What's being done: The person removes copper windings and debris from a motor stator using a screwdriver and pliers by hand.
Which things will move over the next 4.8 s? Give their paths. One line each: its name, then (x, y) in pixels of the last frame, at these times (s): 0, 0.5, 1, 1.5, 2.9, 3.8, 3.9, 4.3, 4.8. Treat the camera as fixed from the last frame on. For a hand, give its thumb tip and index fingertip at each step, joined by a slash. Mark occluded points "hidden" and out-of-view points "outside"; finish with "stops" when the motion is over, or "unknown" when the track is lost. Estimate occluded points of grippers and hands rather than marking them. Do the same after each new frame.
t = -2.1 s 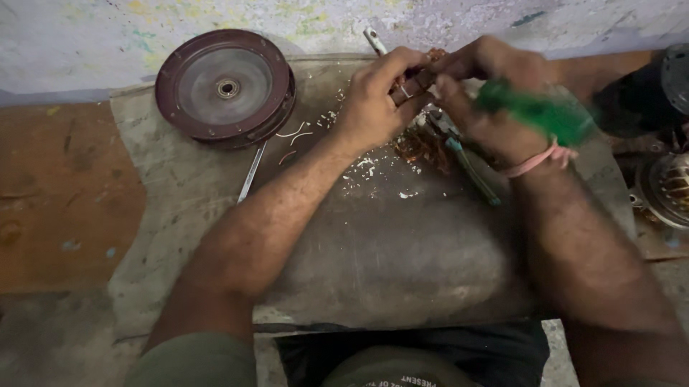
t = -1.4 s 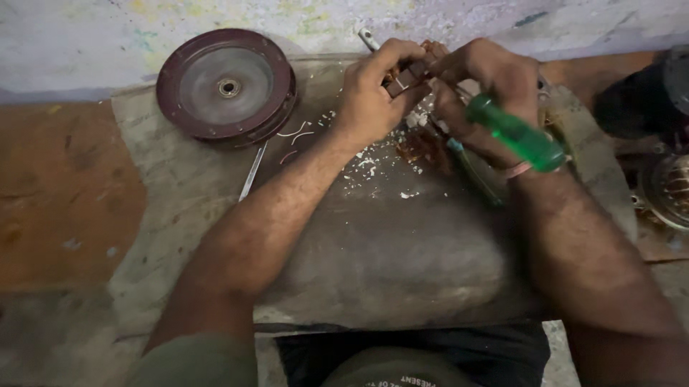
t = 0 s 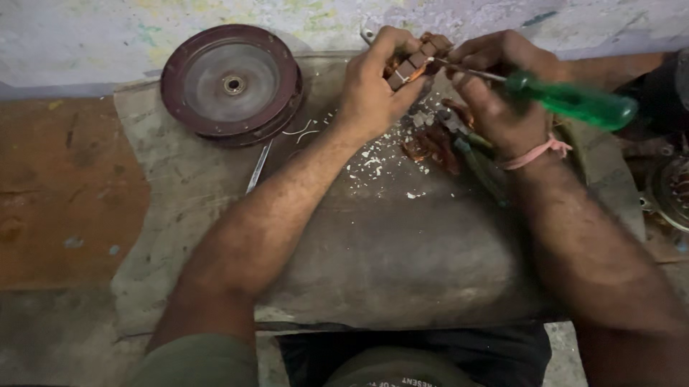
motor stator with copper windings and shaft: (415, 61) (416, 63) (417, 63) (419, 60) (427, 79) (424, 80) (422, 78) (417, 70) (421, 72)
green-handled screwdriver: (530, 87) (534, 83) (512, 104) (520, 100) (545, 79) (497, 116) (526, 87) (539, 86) (546, 51)
left hand: (424, 75)/(411, 46) (433, 81)/(422, 37) (430, 78)/(421, 47) (432, 78)/(417, 43) (430, 93)/(424, 59) (433, 91)/(424, 64) (432, 87)/(420, 65) (427, 82)/(413, 57) (426, 85)/(418, 64)
right hand: (461, 65)/(474, 63) (459, 67)/(468, 67) (443, 88)/(449, 87) (453, 75)/(464, 77) (466, 68)/(470, 66) (454, 81)/(461, 77) (456, 71)/(460, 71) (466, 66)/(477, 58) (466, 49)/(472, 48)

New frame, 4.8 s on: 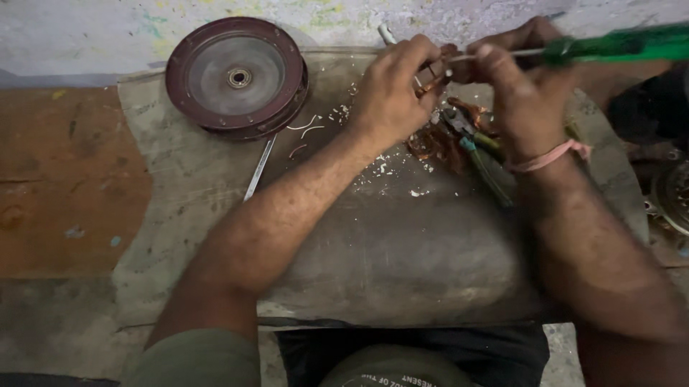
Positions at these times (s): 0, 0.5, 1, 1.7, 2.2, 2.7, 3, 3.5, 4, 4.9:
motor stator with copper windings and shaft: (433, 70) (433, 68) (430, 70) (438, 85) (436, 77) (443, 67) (440, 75) (433, 73) (433, 77) (431, 79)
green-handled screwdriver: (566, 51) (543, 94) (555, 74) (545, 26) (559, 28) (582, 24) (599, 27) (578, 37) (568, 36) (519, 73)
left hand: (437, 84)/(430, 62) (439, 85)/(429, 58) (440, 86)/(429, 55) (439, 100)/(448, 66) (433, 95)/(446, 52) (434, 94)/(446, 36) (438, 97)/(428, 59) (431, 94)/(435, 36) (432, 98)/(436, 56) (427, 97)/(435, 62)
right hand: (482, 47)/(489, 46) (469, 65)/(483, 61) (482, 60)/(482, 66) (469, 50)/(475, 55) (472, 53)/(477, 60) (487, 55)/(496, 58) (513, 29)/(517, 40) (488, 44)/(495, 54) (477, 52)/(488, 59) (460, 68)/(474, 69)

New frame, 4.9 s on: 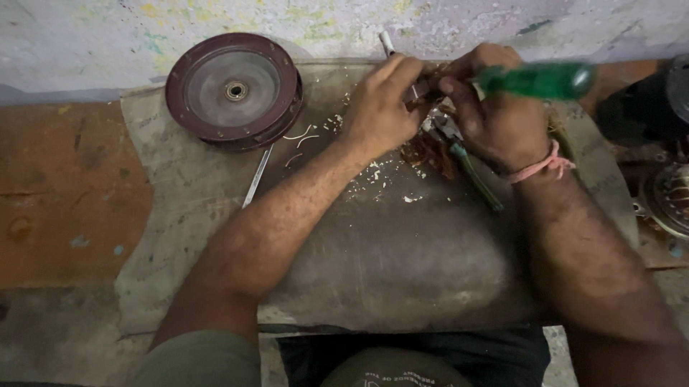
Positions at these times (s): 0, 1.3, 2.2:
green-handled screwdriver: (504, 81) (550, 50) (554, 65)
left hand: (418, 105)/(425, 71) (424, 101)/(429, 61) (413, 92)/(425, 53)
right hand: (448, 77)/(461, 77) (465, 59)/(476, 65) (468, 58)/(478, 59)

